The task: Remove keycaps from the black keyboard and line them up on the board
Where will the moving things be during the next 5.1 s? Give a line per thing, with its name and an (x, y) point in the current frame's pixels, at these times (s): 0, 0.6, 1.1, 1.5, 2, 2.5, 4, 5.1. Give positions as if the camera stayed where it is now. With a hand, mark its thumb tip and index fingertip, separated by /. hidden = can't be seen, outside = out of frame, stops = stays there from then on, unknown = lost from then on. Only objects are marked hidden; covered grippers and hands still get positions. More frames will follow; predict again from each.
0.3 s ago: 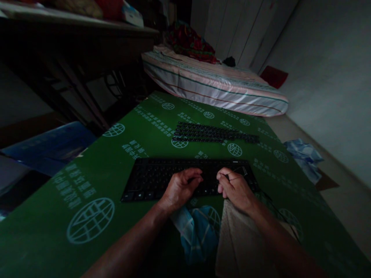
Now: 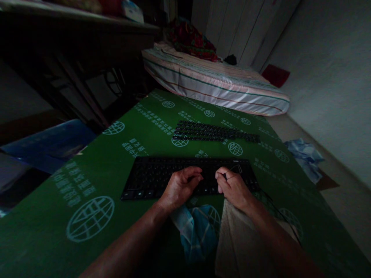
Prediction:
wire keycap puller with dark handle: (225, 175) (224, 176) (224, 175) (222, 175) (223, 177) (225, 178) (234, 175) (233, 176)
left hand: (200, 178)/(202, 172) (202, 183)/(207, 177) (212, 187)/(217, 181) (211, 186)/(216, 182) (211, 183)/(214, 181) (211, 184)/(214, 183) (212, 183)/(216, 178) (214, 181)/(215, 176)
right hand: (217, 175)/(215, 181) (214, 176)/(215, 181) (214, 173)/(213, 179) (214, 177)/(213, 180) (217, 174)/(212, 179) (219, 176)/(215, 180) (226, 173)/(223, 178) (226, 173)/(221, 171)

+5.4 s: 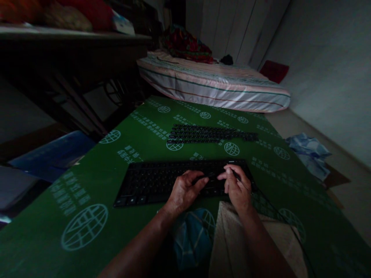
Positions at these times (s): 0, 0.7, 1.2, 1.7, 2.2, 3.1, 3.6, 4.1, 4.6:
wire keycap puller with dark handle: (236, 175) (224, 186) (220, 184) (234, 147) (230, 145) stops
long black keycap: (206, 176) (205, 179) (202, 178) (224, 146) (221, 143) stops
left hand: (206, 179)/(206, 177) (206, 184)/(206, 180) (204, 184)/(205, 177) (203, 182)/(206, 176) (203, 183)/(206, 178) (197, 174)/(196, 169) stops
right hand: (229, 171)/(224, 169) (216, 182)/(211, 179) (213, 182)/(206, 180) (229, 148)/(226, 147) (228, 145)/(224, 144) stops

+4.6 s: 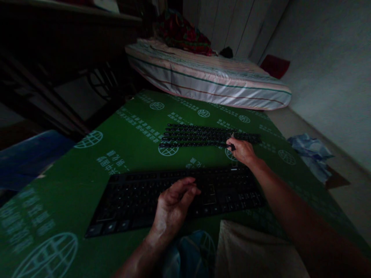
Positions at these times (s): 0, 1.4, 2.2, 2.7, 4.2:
wire keycap puller with dark handle: (233, 148) (235, 146) (233, 145) (233, 145) (262, 173)
right hand: (230, 148)/(227, 146) (232, 148)/(229, 144) (228, 148)/(228, 143) (228, 148)/(227, 143) (244, 172)/(246, 172)

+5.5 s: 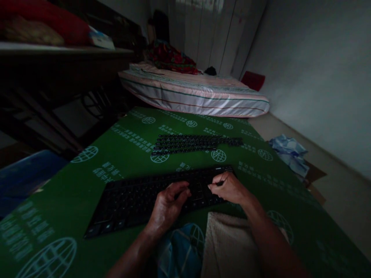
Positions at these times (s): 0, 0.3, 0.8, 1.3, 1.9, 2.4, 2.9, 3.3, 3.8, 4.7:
wire keycap puller with dark handle: (220, 183) (217, 184) (219, 184) (225, 182) (227, 184) (232, 180) (225, 185) (221, 186) (212, 187) (222, 185)
left hand: (188, 191)/(189, 186) (190, 192)/(192, 189) (199, 198)/(202, 194) (207, 197)/(211, 190) (208, 196)/(212, 192) (208, 197)/(211, 194) (209, 197)/(212, 194) (209, 196)/(213, 193) (207, 196)/(211, 198) (205, 193)/(211, 193)
right hand: (210, 187)/(218, 194) (210, 187)/(211, 189) (213, 187)/(214, 185) (216, 186)/(215, 184) (212, 185)/(221, 192) (217, 177)/(221, 189) (212, 183)/(221, 196) (211, 184)/(218, 195) (207, 185)/(208, 191) (208, 185)/(217, 197)

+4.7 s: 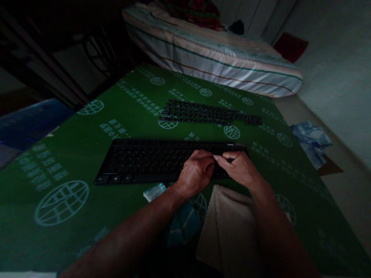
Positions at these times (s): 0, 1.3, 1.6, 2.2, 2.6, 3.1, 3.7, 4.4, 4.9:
wire keycap puller with dark handle: (230, 160) (232, 160) (234, 159) (236, 160) (236, 160) (243, 159) (242, 160) (237, 166) (232, 163)
left hand: (211, 165)/(217, 166) (213, 167)/(217, 166) (218, 171)/(220, 166) (222, 170)/(223, 167) (223, 169)/(225, 167) (221, 168)/(223, 165) (219, 171)/(224, 168) (219, 167)/(217, 162) (216, 165)/(214, 161)
right hand: (214, 158)/(222, 171) (218, 161)/(224, 164) (224, 161)/(225, 160) (225, 163)/(226, 162) (226, 161)/(228, 162) (224, 157)/(229, 165) (221, 160)/(229, 164) (224, 165)/(218, 162) (221, 164)/(215, 162)

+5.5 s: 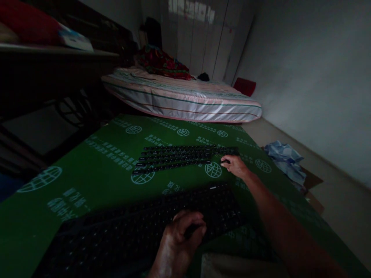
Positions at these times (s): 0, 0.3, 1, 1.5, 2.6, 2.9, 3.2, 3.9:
wire keycap puller with dark handle: (226, 161) (224, 159) (224, 159) (223, 159) (224, 158) (230, 156) (249, 162) (244, 200)
left hand: (201, 228)/(205, 222) (200, 229)/(205, 225) (201, 227)/(205, 226) (201, 229)/(205, 226) (193, 216)/(195, 211) (194, 216)/(197, 212) (197, 219)/(199, 213) (202, 223)/(205, 217)
right hand: (222, 165)/(221, 163) (220, 163)/(219, 161) (220, 162)/(218, 160) (220, 162)/(218, 159) (221, 163)/(218, 158) (224, 156)/(223, 159) (245, 157)/(238, 166) (227, 205)/(228, 207)

